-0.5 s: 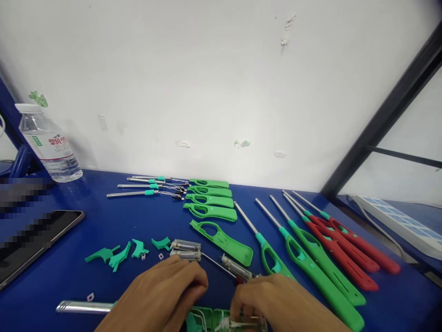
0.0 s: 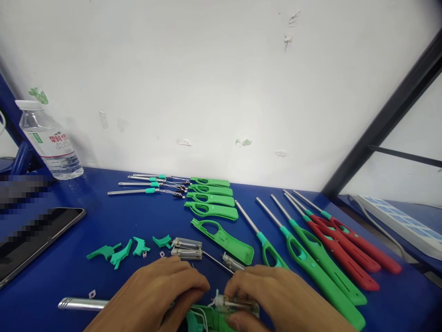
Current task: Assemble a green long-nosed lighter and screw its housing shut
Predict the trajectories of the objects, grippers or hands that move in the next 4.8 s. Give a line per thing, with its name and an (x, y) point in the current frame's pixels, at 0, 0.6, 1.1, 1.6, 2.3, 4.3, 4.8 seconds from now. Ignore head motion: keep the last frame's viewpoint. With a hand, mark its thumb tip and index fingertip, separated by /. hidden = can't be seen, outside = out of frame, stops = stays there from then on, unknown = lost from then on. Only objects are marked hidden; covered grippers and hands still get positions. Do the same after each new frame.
left hand: (205, 284)/(210, 288) (205, 296)/(210, 305) unknown
right hand: (243, 311)/(221, 308) (235, 316)/(222, 310) (233, 319)/(222, 317) (226, 325)/(222, 313) (228, 328)/(228, 321) unknown

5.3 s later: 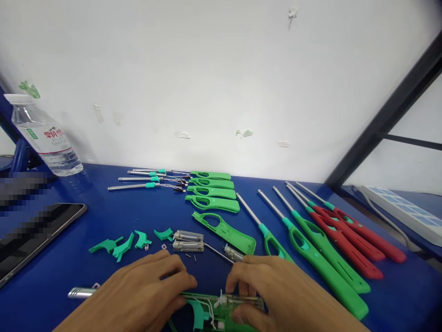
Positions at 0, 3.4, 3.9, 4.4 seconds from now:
clear fuel tank: (241, 302) (233, 309) hidden hidden
green lighter body with metal nozzle: (193, 312) (183, 312) stops
green housing cover: (225, 232) (210, 282) (219, 295) (214, 309)
right hand: (240, 324)/(228, 303) (218, 289)/(210, 272) (233, 328)/(221, 297) outside/(228, 301)

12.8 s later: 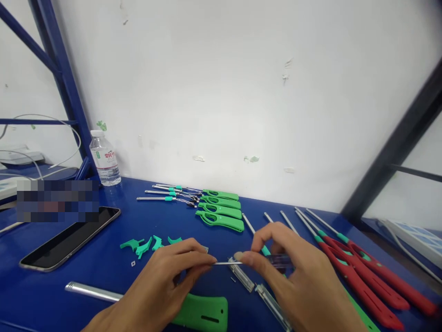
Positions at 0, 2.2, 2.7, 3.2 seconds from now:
green lighter body with metal nozzle: (174, 312) (159, 307) (162, 302) (160, 301)
green housing cover: (193, 311) (219, 330) outside (218, 326)
small screwdriver with red cap: (254, 263) hidden (230, 280) (224, 285)
left hand: (208, 262)/(224, 264) (218, 313)/(234, 298) (231, 316)/(226, 318) outside/(230, 313)

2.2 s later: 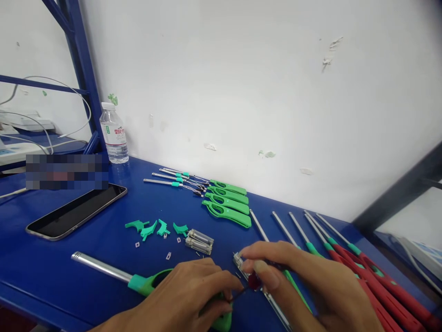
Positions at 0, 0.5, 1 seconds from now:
small screwdriver with red cap: hidden (252, 283) (243, 287)
left hand: (221, 305)/(241, 294) (237, 312)/(232, 314) outside/(235, 308)

